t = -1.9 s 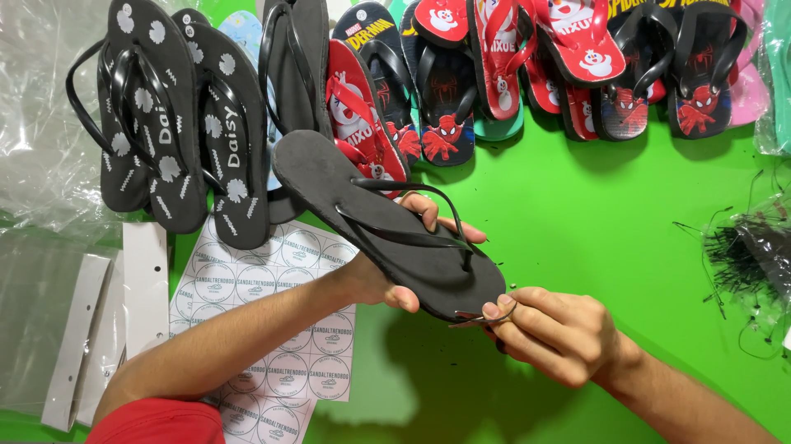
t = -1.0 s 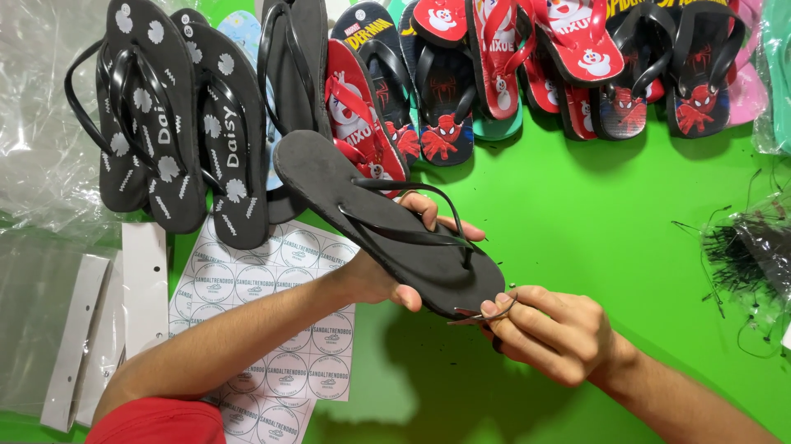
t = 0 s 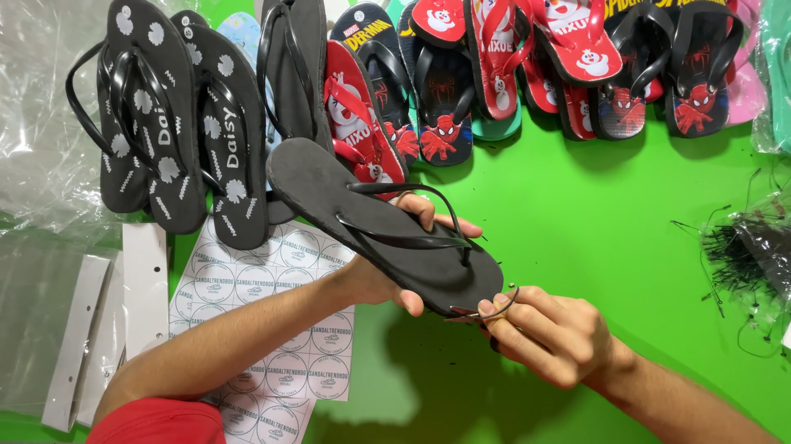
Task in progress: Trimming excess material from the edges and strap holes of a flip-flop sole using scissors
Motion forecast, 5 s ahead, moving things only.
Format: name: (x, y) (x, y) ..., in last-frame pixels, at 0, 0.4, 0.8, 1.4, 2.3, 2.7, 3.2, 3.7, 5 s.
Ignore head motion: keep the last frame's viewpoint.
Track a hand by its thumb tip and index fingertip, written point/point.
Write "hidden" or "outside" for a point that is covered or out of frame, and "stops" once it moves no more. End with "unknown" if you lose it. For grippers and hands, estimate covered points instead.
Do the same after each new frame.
plain black flip-flop: (384, 232) (385, 231) (384, 234) (383, 235) (385, 236) (386, 238) (395, 249) (396, 251) (395, 259)
small black-handled scissors: (484, 322) (485, 320) (481, 323) (483, 321) (481, 321) (491, 312) (511, 307) (504, 309) (496, 318)
left hand: (415, 316)/(423, 229) (410, 314)/(423, 231) (416, 317)/(427, 232) (411, 316)/(425, 231) (421, 315)/(427, 230) (415, 319)/(430, 231) (422, 300)/(438, 245) (429, 310)/(439, 248) (434, 271)/(439, 262)
right hand: (494, 300)/(493, 311) (495, 296)/(497, 314) (490, 309)/(488, 311) (493, 306)/(492, 311) (496, 309)/(490, 310) (502, 297)/(499, 303) (520, 288)/(520, 291) (512, 293)/(511, 295) (507, 305)/(502, 304)

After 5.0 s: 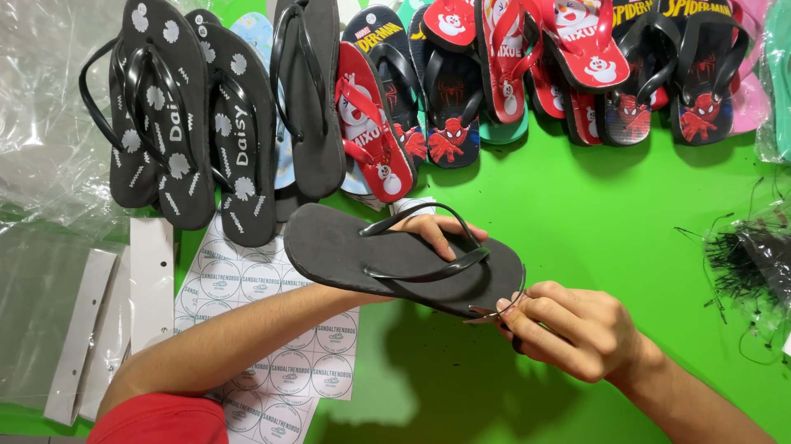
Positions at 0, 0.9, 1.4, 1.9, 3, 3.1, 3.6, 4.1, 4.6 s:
plain black flip-flop: (403, 260) (404, 262) (403, 260) (406, 262) (404, 258) (404, 257) (403, 243) stops
small black-handled scissors: (502, 321) (499, 320) (500, 319) (499, 319) (554, 300) (555, 297) (580, 270) (586, 287) (568, 276)
thin black rubber strip: (520, 291) (520, 291) (520, 291) (520, 291) (520, 291) (520, 291) (518, 278) (551, 351) (551, 351)
left hand: (441, 273)/(447, 264) (444, 279)/(447, 264) (444, 277)/(445, 262) (447, 272)/(446, 264) (441, 273)/(444, 257) (440, 271)/(442, 255) (446, 270)/(440, 244) (432, 257)/(437, 240) (437, 260)/(439, 238)
right hand: (513, 308)/(509, 307) (508, 301)/(507, 305) (509, 301)/(509, 310) (505, 302)/(505, 304) (519, 295)/(545, 284) (522, 293)/(548, 280) (545, 284)/(565, 251) (572, 335)/(565, 279) (536, 279)/(555, 255)

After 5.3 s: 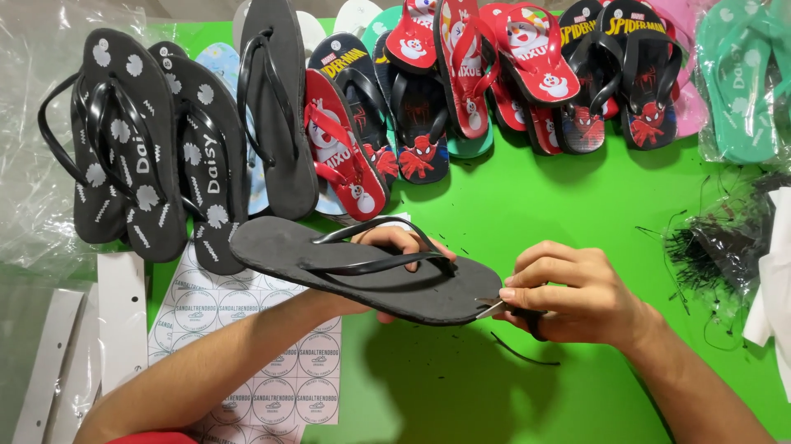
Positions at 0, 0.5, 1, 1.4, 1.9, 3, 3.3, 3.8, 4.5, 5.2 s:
plain black flip-flop: (367, 271) (366, 265) (365, 270) (365, 268) (359, 268) (360, 265) (357, 259) (359, 251) stops
small black-handled scissors: (515, 310) (510, 325) (519, 324) (518, 325) (509, 330) (505, 335) (500, 329) stops
left hand: (394, 320)/(409, 262) (410, 298)/(400, 271) (391, 324)/(398, 274) (408, 297)/(404, 269) (398, 292)/(407, 282) (380, 320)/(409, 282) (396, 299)/(404, 283) (404, 285)/(402, 271) (404, 282)/(405, 275) (404, 289)/(406, 275)
right hand: (503, 295)/(506, 300) (495, 302)/(506, 320) (504, 323)/(507, 314) (502, 322)/(509, 317) (502, 315)/(507, 319) (493, 326)/(497, 323) (497, 320)/(497, 317) (498, 311)/(491, 316) (486, 322)/(485, 317) (490, 315)/(490, 313)

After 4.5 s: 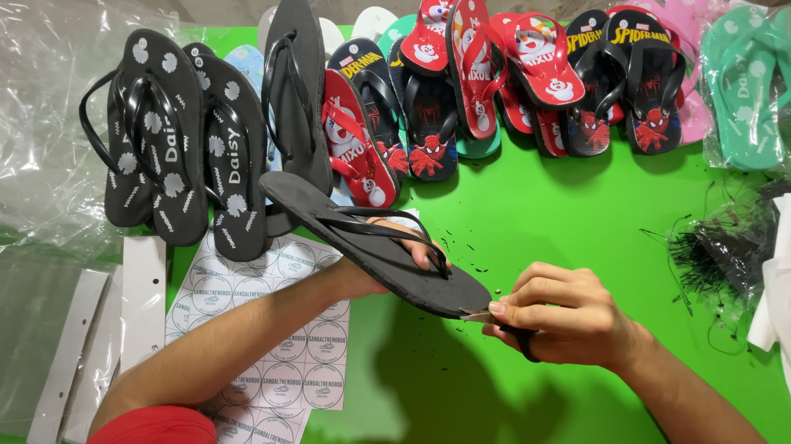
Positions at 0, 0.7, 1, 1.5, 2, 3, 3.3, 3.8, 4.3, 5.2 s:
plain black flip-flop: (376, 248) (376, 246) (375, 246) (378, 258) (380, 267) (384, 272) (385, 274) (386, 272) (390, 269) (390, 265)
small black-handled scissors: (504, 323) (505, 320) (509, 325) (509, 321) (501, 310) (495, 313) stops
left hand: (415, 276)/(417, 270) (416, 283)/(418, 269) (415, 272)/(417, 268) (417, 277)/(429, 272) (419, 273)/(445, 262) (438, 278)/(444, 268) (436, 278)/(442, 270) (436, 281)/(444, 273) (440, 281)/(448, 268) (440, 289)/(446, 272)
right hand: (495, 318)/(494, 312) (498, 311)/(500, 308) (508, 311)/(503, 311) (504, 309)/(504, 306) (499, 297)/(500, 302) (506, 300)/(489, 298) (504, 301)/(493, 301) (501, 303)/(489, 301) (500, 306)/(488, 298) (499, 297)/(495, 301)

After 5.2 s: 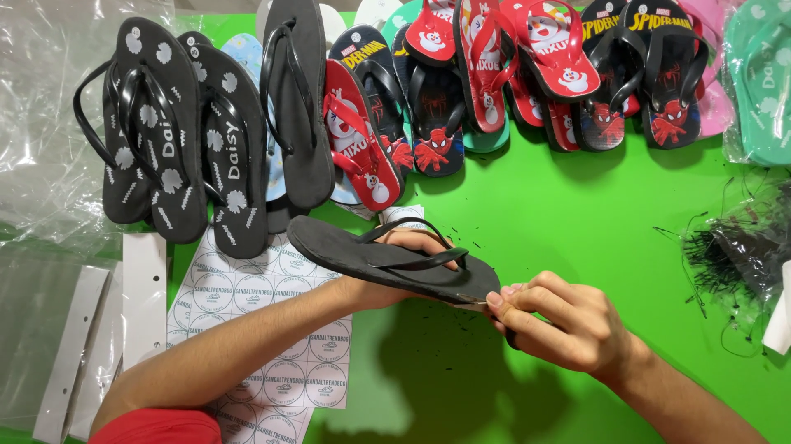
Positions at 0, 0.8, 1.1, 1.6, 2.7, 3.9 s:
plain black flip-flop: (393, 263) (396, 270) (395, 270) (397, 273) stops
small black-handled scissors: (496, 312) (494, 318) (493, 319) (491, 322) stops
right hand: (505, 297)/(500, 301) (501, 304)/(498, 307) (501, 305)/(497, 306) (500, 307)/(492, 307) stops

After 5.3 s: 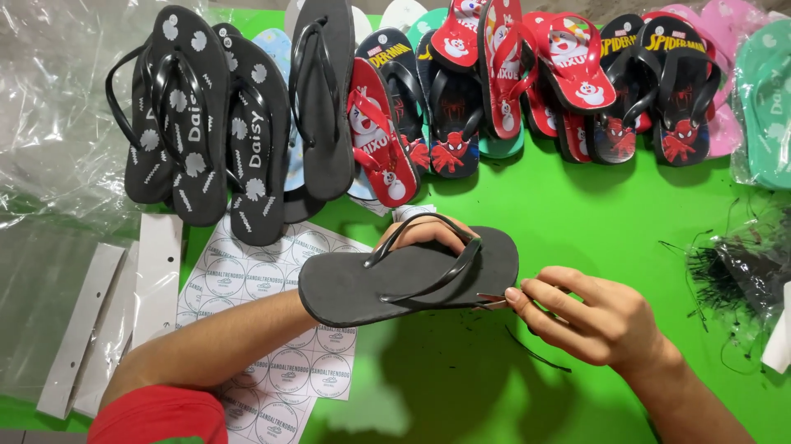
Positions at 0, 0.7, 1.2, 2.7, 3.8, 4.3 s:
small black-handled scissors: (517, 306) (509, 307) (504, 310) (499, 310) stops
left hand: (453, 282)/(459, 261) (457, 288)/(465, 265) (457, 289)/(463, 269) (459, 291)/(464, 265) stops
right hand: (534, 288)/(515, 293) (524, 299)/(508, 294) (520, 299)/(505, 294) (517, 286)/(486, 282) (507, 291)/(487, 265) (513, 285)/(485, 279)

